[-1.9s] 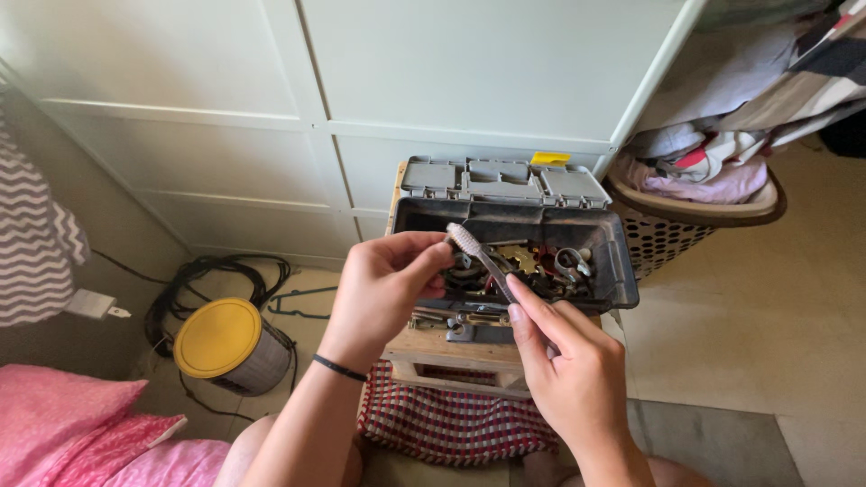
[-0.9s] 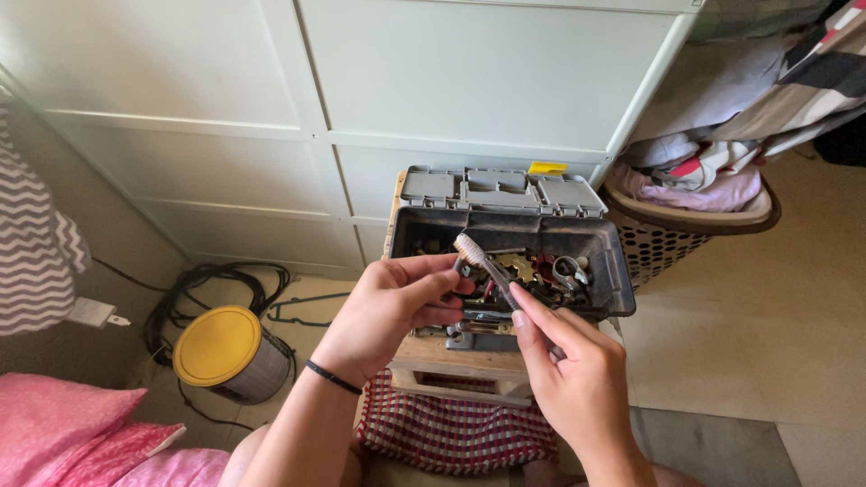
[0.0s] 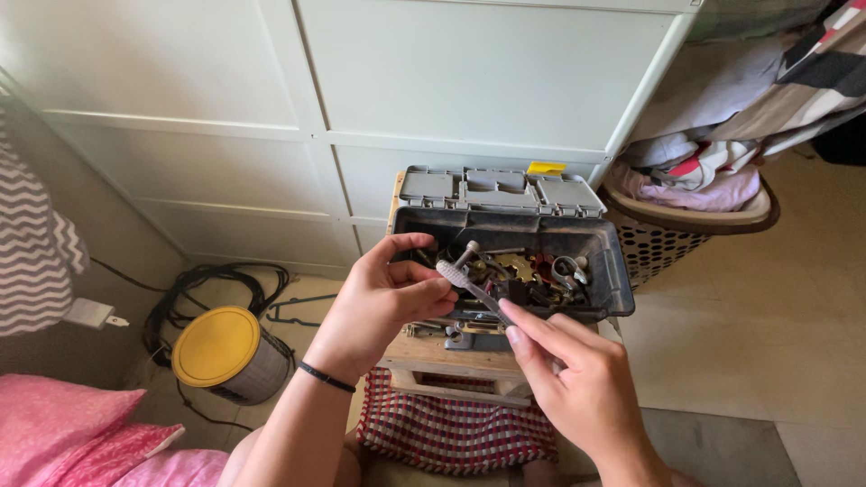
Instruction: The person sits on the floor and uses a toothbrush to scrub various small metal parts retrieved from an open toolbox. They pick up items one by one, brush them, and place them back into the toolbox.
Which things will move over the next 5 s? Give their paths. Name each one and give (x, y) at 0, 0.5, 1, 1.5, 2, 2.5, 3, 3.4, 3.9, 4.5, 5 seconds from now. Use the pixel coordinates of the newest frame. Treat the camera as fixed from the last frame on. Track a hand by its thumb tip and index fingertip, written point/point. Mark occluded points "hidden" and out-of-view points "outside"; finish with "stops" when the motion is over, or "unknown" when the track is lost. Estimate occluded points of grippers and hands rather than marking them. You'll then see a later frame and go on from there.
translucent toothbrush: (490, 303) (522, 281) (488, 295) (514, 277) (482, 296) (509, 279) (485, 295) (482, 291) (518, 269) (489, 287) (508, 276)
left hand: (441, 276)/(433, 242) (436, 273)/(430, 244) (432, 269)/(431, 244) (431, 269)/(430, 245) (431, 267)/(431, 244) (430, 267)/(430, 243) (429, 264)/(428, 240) (429, 262)/(431, 240) (428, 261)/(430, 241) (430, 267)/(430, 240) (438, 273)/(418, 242)
right hand: (513, 333)/(505, 297) (539, 315)/(538, 278) (509, 332)/(503, 295) (528, 313)/(529, 276) (501, 329)/(496, 293) (522, 311)/(525, 276) (504, 326)/(499, 293) (502, 324)/(498, 289) (531, 304)/(534, 270) (509, 322)/(505, 287) (523, 312)/(524, 277)

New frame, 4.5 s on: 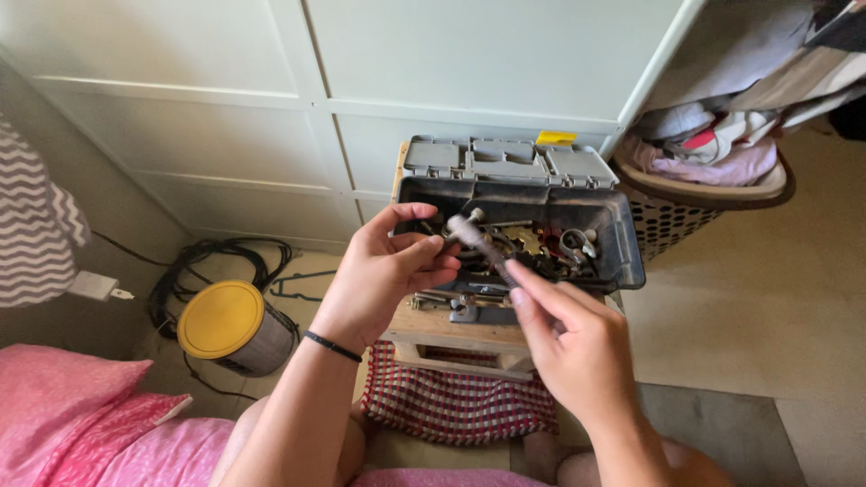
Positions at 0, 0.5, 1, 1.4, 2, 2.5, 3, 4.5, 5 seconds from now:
translucent toothbrush: (497, 261) (516, 249) (508, 251) (544, 241) (537, 246) (541, 246) (543, 246) (589, 235) (579, 236)
long metal bolt: (460, 230) (459, 231) (459, 238) (367, 197) hidden hidden hidden hidden hidden
left hand: (436, 240)/(436, 213) (443, 246)/(423, 215) (446, 250)/(425, 216) (347, 214)/(327, 198) (387, 243)/(372, 230) (388, 232)/(373, 232) (379, 204)/(380, 200) (499, 242)/(505, 242) (486, 215)/(482, 207)
right hand: (517, 297)/(513, 261) (531, 287)/(533, 250) (527, 292)/(525, 258) (556, 279)/(567, 243) (551, 286)/(560, 251) (555, 283)/(563, 248) (555, 285)/(564, 247) (595, 275)/(610, 244) (588, 277)/(603, 245)

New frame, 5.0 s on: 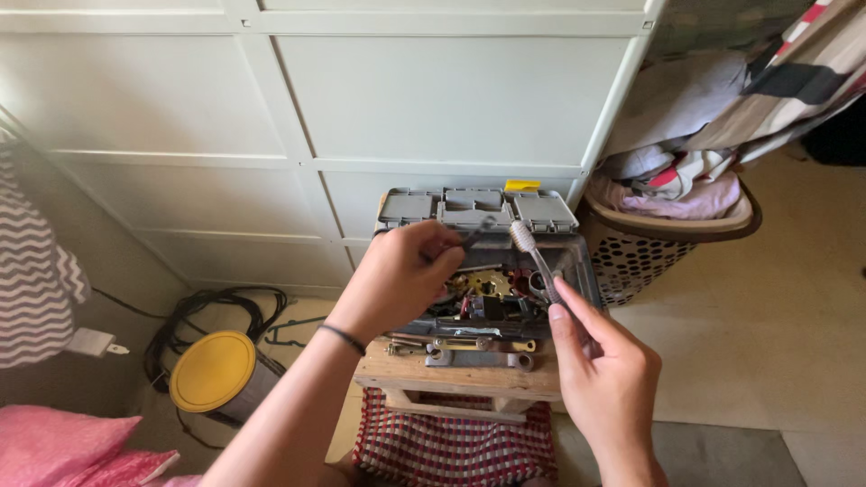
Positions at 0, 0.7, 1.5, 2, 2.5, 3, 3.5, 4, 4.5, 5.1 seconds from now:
translucent toothbrush: (544, 272) (470, 308) (464, 305) (502, 285) (493, 296) (474, 311) (504, 281) (513, 284) (484, 298) (477, 293)
curved dark metal lever: (472, 237) (450, 256) (454, 262) (453, 272) (451, 275) (458, 264) (454, 268) (452, 273) (430, 275) (416, 245)
left hand: (457, 256)/(455, 248) (429, 296)/(428, 248) (441, 295)/(418, 243) (436, 299)/(412, 249) (437, 296)/(414, 247) (435, 297)/(413, 249) (436, 294)/(414, 253) (438, 295)/(411, 254) (434, 282)/(403, 248) (416, 256)/(397, 225)
right hand: (555, 310)/(567, 279) (489, 339)/(484, 305) (488, 340)/(482, 304) (521, 318)/(520, 284) (517, 332)/(513, 300) (497, 342)/(489, 308) (521, 320)/(520, 287) (529, 320)/(530, 286) (507, 331)/(501, 299) (495, 329)/(494, 294)

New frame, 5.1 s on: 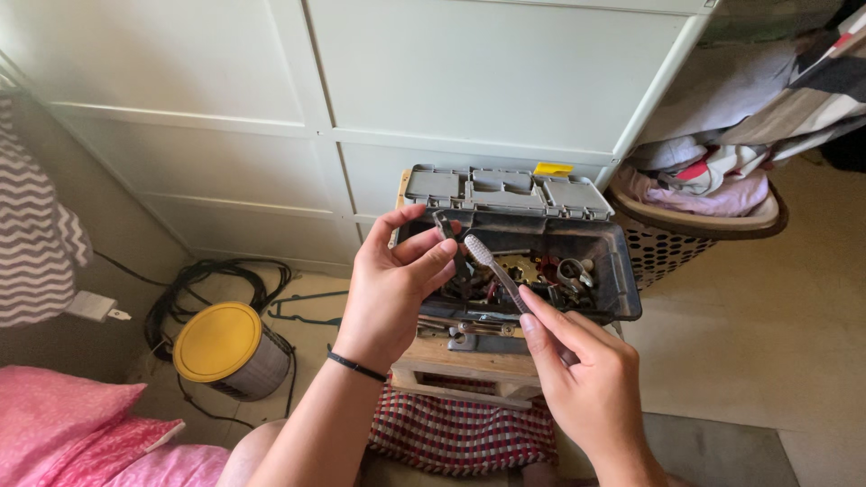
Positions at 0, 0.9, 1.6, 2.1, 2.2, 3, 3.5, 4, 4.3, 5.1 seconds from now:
translucent toothbrush: (507, 283) (507, 284) (503, 289) (529, 276) (515, 284) (506, 284) (505, 281) (519, 277) (504, 283) (509, 275)
curved dark metal lever: (445, 229) (469, 291) (462, 274) (459, 260) (456, 251) (452, 257) (477, 240) (468, 253) (491, 243) (482, 252)
left hand: (445, 240)/(426, 207) (468, 295)/(433, 206) (452, 293)/(446, 218) (444, 277)/(449, 227) (445, 271)/(460, 230) (466, 257)/(462, 258) (457, 259)/(457, 253) (454, 262)/(457, 249) (461, 275)/(457, 236) (458, 286)/(486, 238)
right hand: (525, 321)/(526, 285) (528, 322)/(526, 285) (529, 329)/(525, 291) (545, 314)/(550, 278) (534, 321)/(534, 284) (527, 322)/(526, 287) (526, 323)/(525, 287) (538, 317)/(536, 283) (525, 323)/(522, 287) (527, 316)/(529, 281)

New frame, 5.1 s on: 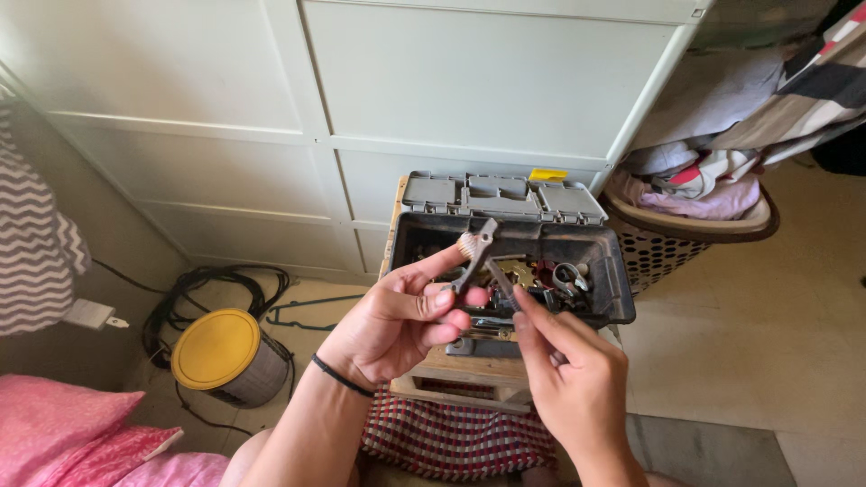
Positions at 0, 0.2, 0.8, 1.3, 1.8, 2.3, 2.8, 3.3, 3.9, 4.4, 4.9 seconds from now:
translucent toothbrush: (502, 280) (506, 276) (522, 281) (550, 274) (501, 291) (495, 293) (500, 281) (531, 275) (496, 281) (535, 279) (504, 287)
left hand: (452, 291)/(479, 244) (447, 287)/(476, 246) (452, 284)/(472, 249) (453, 279)/(446, 268) (456, 279)/(449, 260) (453, 274)/(438, 259) (447, 263)/(440, 258) (447, 264)/(438, 261) (448, 275)/(445, 262) (452, 280)/(454, 270) (451, 277)/(453, 269)
right hand: (520, 320)/(521, 286) (521, 318)/(526, 283) (532, 316)/(535, 283) (568, 310)/(552, 293) (521, 331)/(521, 299) (514, 329)/(513, 298) (518, 320)/(519, 289) (542, 307)/(547, 278) (515, 317)/(514, 287) (545, 307)/(549, 281) (519, 321)/(522, 292)

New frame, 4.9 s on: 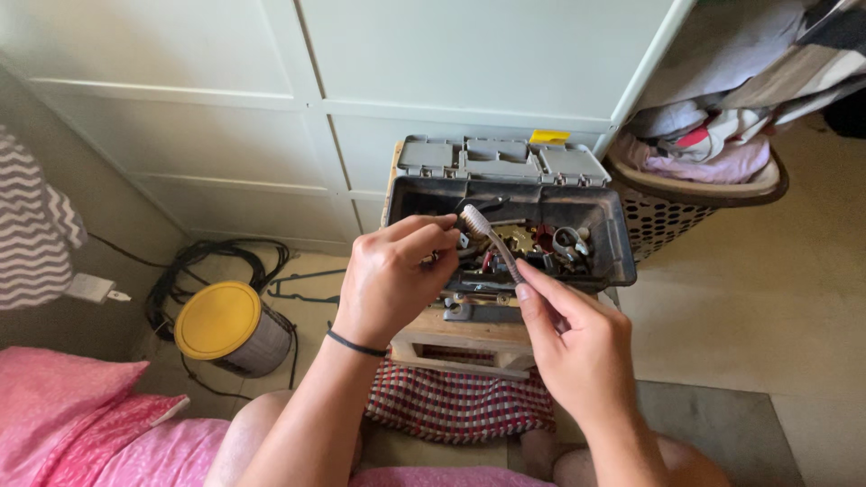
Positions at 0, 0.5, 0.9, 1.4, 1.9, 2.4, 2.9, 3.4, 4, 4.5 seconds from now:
translucent toothbrush: (506, 254) (534, 242) (509, 246) (500, 246) (535, 234) stops
curved dark metal lever: (483, 208) (479, 217) (466, 220) (468, 211) (371, 210) (387, 232) (380, 238) (385, 238) hidden hidden
left hand: (452, 245)/(453, 236) (454, 250)/(456, 241) (451, 239)/(446, 222) (447, 231)/(434, 228) (350, 226)/(342, 226) (387, 256)/(374, 251) (374, 245)/(362, 242) (381, 247)/(371, 245) (381, 239)/(382, 230) (378, 236)/(383, 224)
right hand: (521, 289)/(525, 259) (547, 279)/(552, 249) (524, 290)/(529, 257) (514, 288)/(518, 257) (545, 278)/(556, 247) stops

